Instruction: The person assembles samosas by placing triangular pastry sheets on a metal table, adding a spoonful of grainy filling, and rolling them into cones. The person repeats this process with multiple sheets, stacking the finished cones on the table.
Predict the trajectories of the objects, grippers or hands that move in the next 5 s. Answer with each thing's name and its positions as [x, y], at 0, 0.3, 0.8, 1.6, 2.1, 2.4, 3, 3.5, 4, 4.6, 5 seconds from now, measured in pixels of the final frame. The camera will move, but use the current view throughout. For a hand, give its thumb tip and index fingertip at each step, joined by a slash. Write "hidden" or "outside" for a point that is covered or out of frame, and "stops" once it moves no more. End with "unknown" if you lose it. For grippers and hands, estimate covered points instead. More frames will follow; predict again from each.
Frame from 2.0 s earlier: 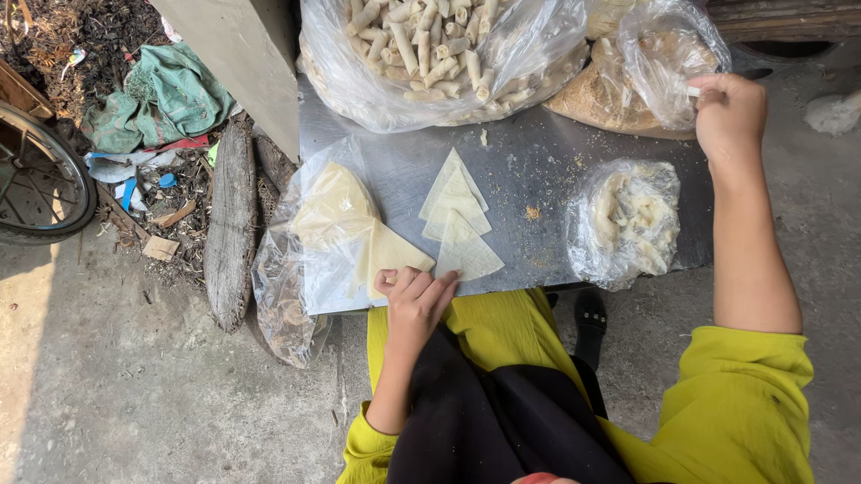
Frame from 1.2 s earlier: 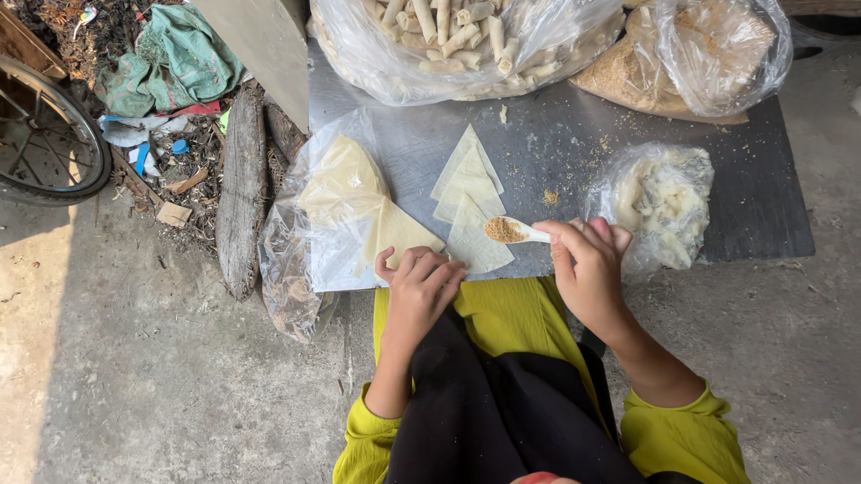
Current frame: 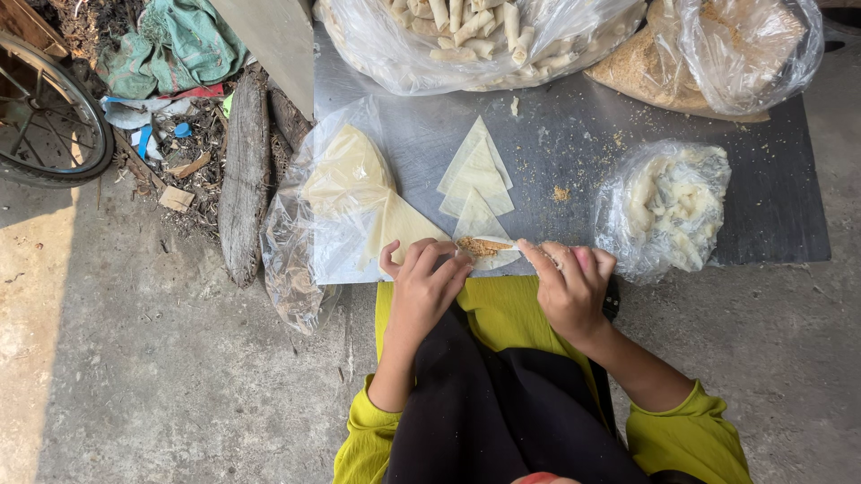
white plastic spoon: [495, 247] [545, 210] [553, 212] stops
triangular pastry sheet: [480, 233] [482, 235] [483, 235] [474, 233] [472, 228] [474, 228] [474, 224] [475, 219] [473, 213] stops
left hand: [467, 269]/[466, 262] [471, 271]/[474, 246] [472, 272]/[475, 255] [469, 261]/[468, 249] [473, 259]/[471, 240] [469, 243]/[470, 233] [472, 241]/[468, 232] [468, 235]/[468, 224] [470, 226]/[466, 213] [464, 215]/[461, 203] [477, 220]/[460, 185]
right hand: [545, 252]/[525, 242] [567, 225]/[565, 210] [509, 268]/[514, 248] [485, 262]/[485, 246] [484, 239]/[481, 227] [484, 238]/[479, 225] [484, 239]/[480, 223] [484, 234]/[482, 220] [486, 224]/[481, 211] [484, 221]/[480, 200] [497, 228]/[479, 194]

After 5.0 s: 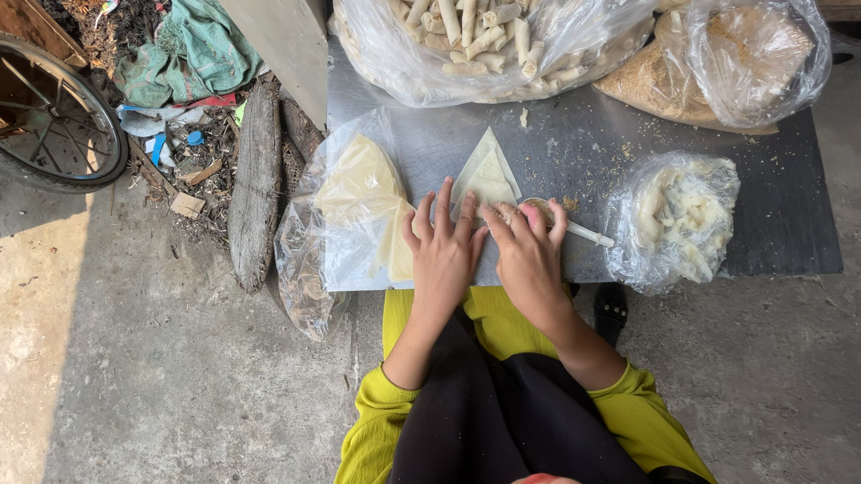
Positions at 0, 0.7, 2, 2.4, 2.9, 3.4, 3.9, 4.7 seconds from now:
white plastic spoon: [570, 226] [570, 226] [570, 226] [570, 226] [552, 218] [751, 109] [729, 88] [768, 86]
triangular pastry sheet: [487, 187] [487, 187] [487, 187] [487, 187] [483, 199] [488, 200] [506, 233] [503, 234]
left hand: [485, 228]/[468, 194] [472, 235]/[463, 222] [483, 246]/[471, 229] [467, 234]/[469, 213] [474, 228]/[469, 220] [470, 222]/[464, 216] [491, 264]/[491, 258] [488, 262]/[487, 251]
right hand: [504, 236]/[488, 203] [506, 230]/[499, 197] [508, 230]/[509, 224] [522, 148]/[540, 75] [567, 230]/[581, 216] [770, 149]/[778, 137] [724, 101]/[723, 92] [754, 96]/[753, 93]

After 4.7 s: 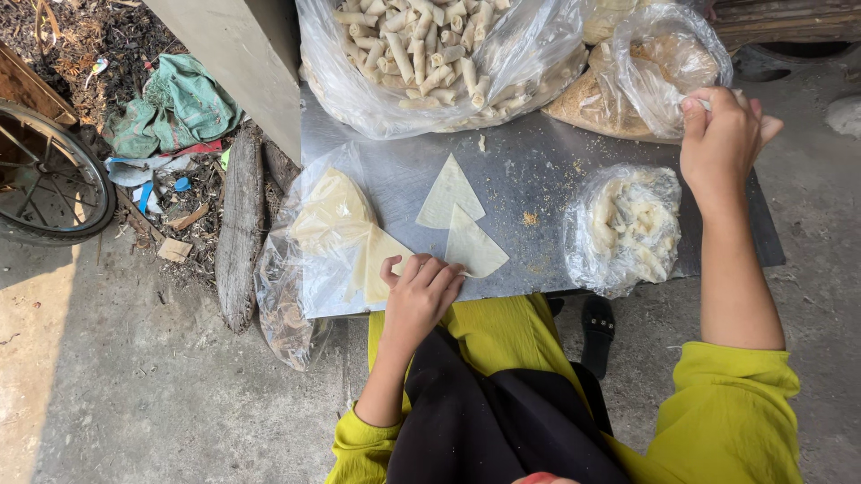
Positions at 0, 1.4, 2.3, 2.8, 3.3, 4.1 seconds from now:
white plastic spoon: [701, 102] [481, 261] [528, 213] stops
triangular pastry sheet: [471, 247] [465, 250] [464, 247] [458, 245] [461, 241] [460, 234]
left hand: [461, 276]/[458, 265] [454, 293]/[460, 280] [463, 292]/[466, 275] [455, 268]/[453, 260] [461, 264]/[458, 254] [459, 256]/[458, 243]
right hand: [693, 111]/[692, 109] [516, 275]/[509, 268] [485, 292]/[488, 262] [469, 270]/[468, 257] [470, 266]/[468, 251] [470, 254]/[467, 239]

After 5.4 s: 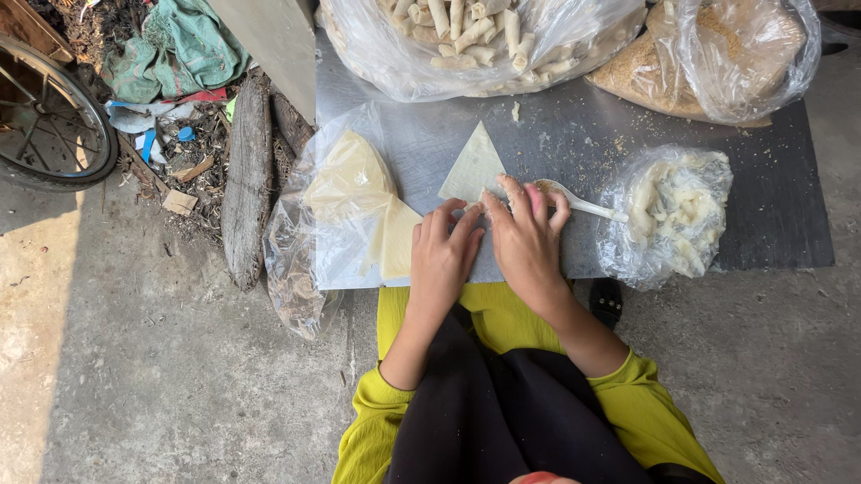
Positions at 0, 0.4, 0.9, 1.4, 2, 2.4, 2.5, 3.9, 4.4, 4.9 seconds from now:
white plastic spoon: [574, 202] [574, 202] [574, 202] [574, 202] [564, 204] [778, 66] [758, 46] [786, 53] [684, 114] [522, 250]
triangular pastry sheet: [476, 168] [476, 168] [476, 168] [476, 168] [481, 175] [484, 180] [496, 202] [502, 233] [500, 235] [500, 243]
left hand: [480, 233]/[476, 205] [479, 233]/[474, 198] [472, 226]/[468, 201] [464, 207]/[467, 200] [467, 208]/[473, 191] [478, 203]/[477, 195] [493, 238]/[495, 227] [482, 264]/[480, 253] [479, 267]/[477, 260] [477, 278]/[476, 269]
right hand: [492, 217]/[487, 194] [509, 228]/[486, 191] [497, 206]/[495, 182] [543, 127]/[562, 58] [580, 221]/[590, 204] [793, 110]/[789, 106] [799, 68]/[799, 58] [819, 60]/[805, 52] [723, 127]/[716, 128] [541, 255]/[544, 244]

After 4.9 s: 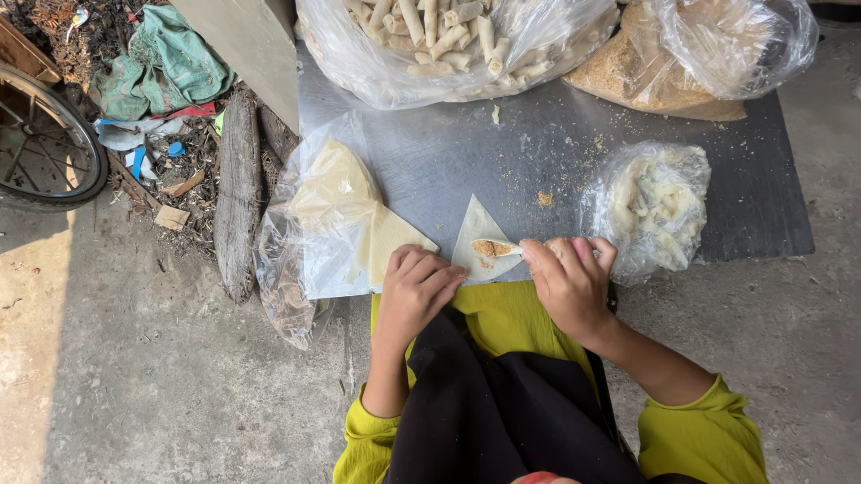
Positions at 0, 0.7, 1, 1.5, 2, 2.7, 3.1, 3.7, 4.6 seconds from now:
white plastic spoon: [503, 249] [529, 227] [538, 211] stops
triangular pastry sheet: [482, 243] [483, 243] [485, 243] [479, 237] [476, 228] [477, 227] [477, 224] [475, 219] [473, 211]
left hand: [461, 279]/[459, 270] [474, 274]/[479, 255] [476, 279]/[480, 259] [474, 278]/[480, 264] [472, 253]/[472, 242] [472, 246]/[471, 237] [473, 245]/[469, 237] [473, 237]/[468, 224] [467, 234]/[462, 211]
right hand: [525, 253]/[526, 242] [552, 232]/[558, 227] [541, 238]/[557, 221] [492, 275]/[491, 246] [482, 244]/[485, 235] [483, 254]/[483, 236] [484, 247]/[483, 230] [484, 237]/[479, 219] [487, 229]/[478, 206]

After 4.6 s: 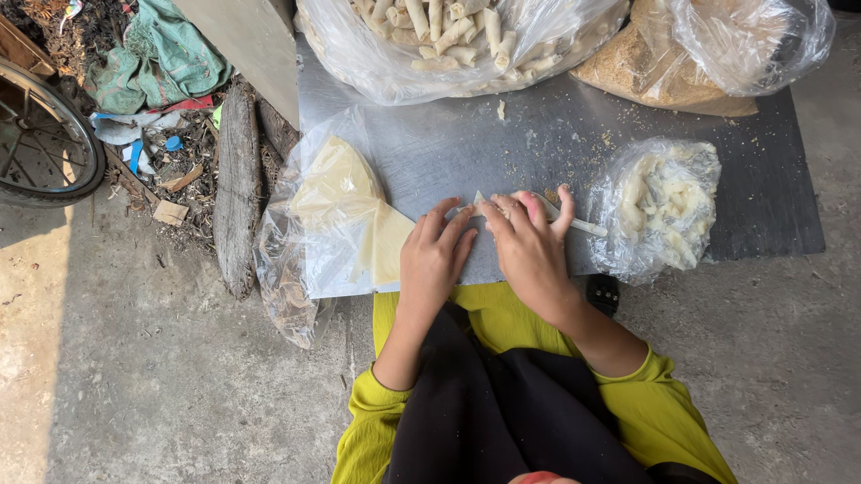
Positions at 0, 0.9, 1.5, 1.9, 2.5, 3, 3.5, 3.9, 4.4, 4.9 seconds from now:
white plastic spoon: [573, 222] [573, 222] [573, 222] [573, 222] [564, 176] [589, 178] stops
triangular pastry sheet: [479, 207] [503, 226] [495, 206] hidden hidden hidden hidden hidden hidden hidden
triangular pastry sheet: hidden hidden hidden hidden [408, 243] [444, 262] [490, 166] [479, 194] stops
triangular pastry sheet: hidden hidden hidden hidden hidden hidden hidden [407, 244] [422, 199] [491, 193]
left hand: [473, 231]/[468, 208] [442, 244]/[448, 230] [414, 284]/[400, 258] [412, 280]/[404, 265] [403, 276]/[398, 271] [444, 286]/[441, 275] [421, 278]/[407, 253] [398, 275]/[396, 267] [415, 282]/[401, 261] [403, 273]/[397, 267]
right hand: [493, 225]/[484, 202] [515, 217]/[513, 216] [512, 210]/[510, 201] [518, 183]/[525, 132] [571, 193]/[588, 176] [464, 280]/[460, 260] [496, 171]/[497, 164] [516, 212]/[509, 186] [434, 196]/[437, 186] [505, 220]/[505, 207]

